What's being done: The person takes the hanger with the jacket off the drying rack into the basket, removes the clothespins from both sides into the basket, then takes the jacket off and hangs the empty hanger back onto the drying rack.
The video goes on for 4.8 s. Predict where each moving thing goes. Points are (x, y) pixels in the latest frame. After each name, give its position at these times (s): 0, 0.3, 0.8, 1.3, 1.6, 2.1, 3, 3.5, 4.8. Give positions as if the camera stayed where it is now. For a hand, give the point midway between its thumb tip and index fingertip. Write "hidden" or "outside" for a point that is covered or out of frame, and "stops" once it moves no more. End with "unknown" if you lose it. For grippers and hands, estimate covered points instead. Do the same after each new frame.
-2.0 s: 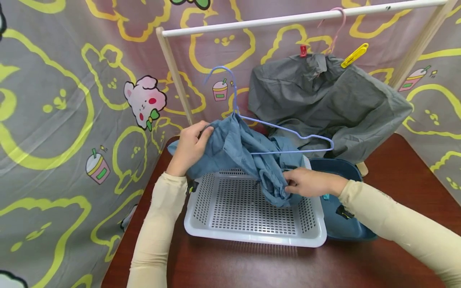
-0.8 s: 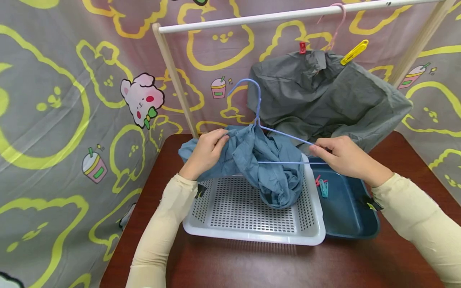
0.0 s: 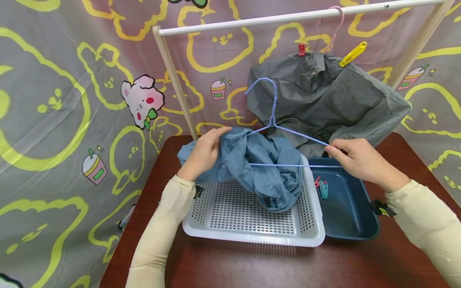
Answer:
blue wire hanger: (277, 144) (282, 142) (290, 141) (298, 142) (304, 142) (320, 125) (297, 118) (291, 116) (254, 85)
blue jacket: (252, 164) (253, 165) (253, 166) (252, 169) (252, 169) (248, 174) (253, 175) (254, 176) (247, 178)
left hand: (225, 134) (226, 140) (229, 145) (223, 151) (224, 153) (216, 160) (246, 193) (249, 182) (181, 94)
right hand: (330, 155) (336, 152) (346, 152) (356, 153) (364, 151) (378, 143) (354, 134) (347, 131) (307, 100)

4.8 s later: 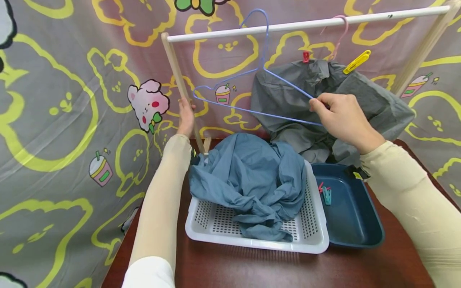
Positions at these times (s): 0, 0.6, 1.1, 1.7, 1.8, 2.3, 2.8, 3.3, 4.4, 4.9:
blue wire hanger: (259, 90) (237, 85) (213, 85) (201, 89) (200, 89) (197, 90) (197, 93) stops
left hand: (186, 98) (186, 98) (186, 98) (186, 98) (186, 98) (186, 98) (186, 98) (186, 98) (217, 146) (225, 157)
right hand: (311, 106) (285, 97) (257, 95) (241, 97) (240, 98) (238, 102) (245, 119) (254, 129) (284, 153) (278, 158)

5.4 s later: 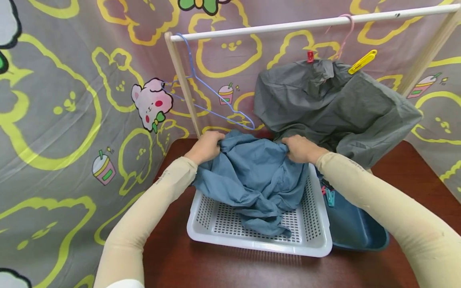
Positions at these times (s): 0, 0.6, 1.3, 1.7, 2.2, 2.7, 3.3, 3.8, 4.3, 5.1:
blue jacket: (252, 178) (258, 183) (254, 184) (251, 185) (251, 186) (255, 192) (256, 198) stops
left hand: (218, 144) (239, 189) (234, 185) (237, 147) (252, 164) (241, 185) (237, 167) (220, 156) (239, 197) (212, 201)
right hand: (285, 149) (291, 138) (272, 189) (267, 207) (263, 207) (271, 165) (273, 182) (279, 168) (294, 165) (294, 188)

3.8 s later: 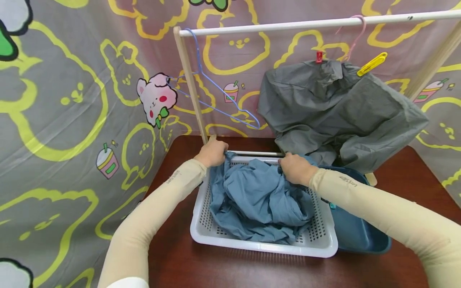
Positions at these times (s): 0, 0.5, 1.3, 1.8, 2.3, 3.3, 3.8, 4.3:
left hand: (224, 154) (243, 196) (216, 199) (213, 188) (245, 186) (253, 194) (254, 195) (249, 182)
right hand: (283, 168) (298, 165) (298, 188) (294, 193) (273, 176) (259, 190) (255, 187) (262, 184)

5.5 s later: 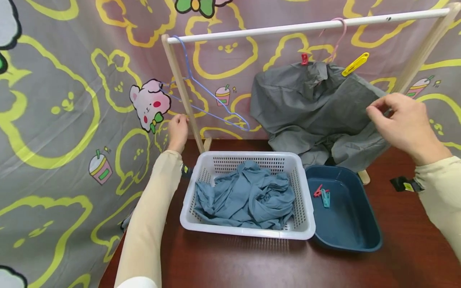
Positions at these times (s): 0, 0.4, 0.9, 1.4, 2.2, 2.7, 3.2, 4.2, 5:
gray jacket: (326, 112) (326, 111) (325, 111) (324, 111) (337, 98) (344, 102) (345, 123) (319, 131) (274, 143)
pink hanger: (333, 56) (333, 56) (333, 55) (333, 56) (345, 37) (355, 37) (344, 76) (300, 97) (251, 121)
yellow clothespin: (355, 64) (355, 64) (355, 64) (354, 66) (373, 41) (392, 38) (378, 74) (332, 92) (279, 114)
red clothespin: (305, 59) (305, 59) (305, 59) (304, 58) (316, 36) (322, 39) (313, 85) (274, 118) (230, 143)
right hand: (370, 112) (389, 93) (384, 101) (386, 107) (408, 89) (431, 85) (420, 106) (387, 116) (329, 127)

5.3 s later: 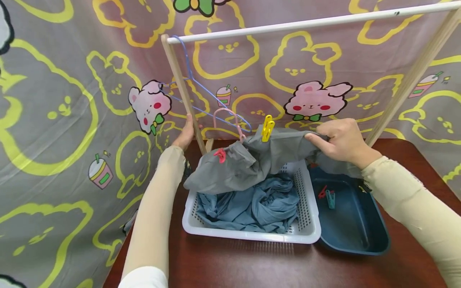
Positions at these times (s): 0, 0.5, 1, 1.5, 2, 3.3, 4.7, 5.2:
gray jacket: (265, 156) (269, 162) (271, 161) (271, 161) (270, 168) (268, 166) stops
pink hanger: (241, 135) (249, 139) (256, 134) (257, 135) (255, 145) (253, 143) (255, 148) (252, 144)
yellow clothespin: (268, 128) (274, 136) (281, 132) (283, 137) (279, 147) (275, 145) (312, 146) (347, 164)
red clothespin: (220, 155) (227, 156) (232, 147) (231, 146) (232, 160) (231, 154) (231, 148) (230, 145)
left hand: (194, 116) (191, 123) (218, 164) (215, 154) (226, 163) (226, 160) (228, 163) (225, 160)
right hand: (319, 142) (321, 155) (325, 157) (318, 166) (305, 167) (279, 140) (318, 143) (352, 163)

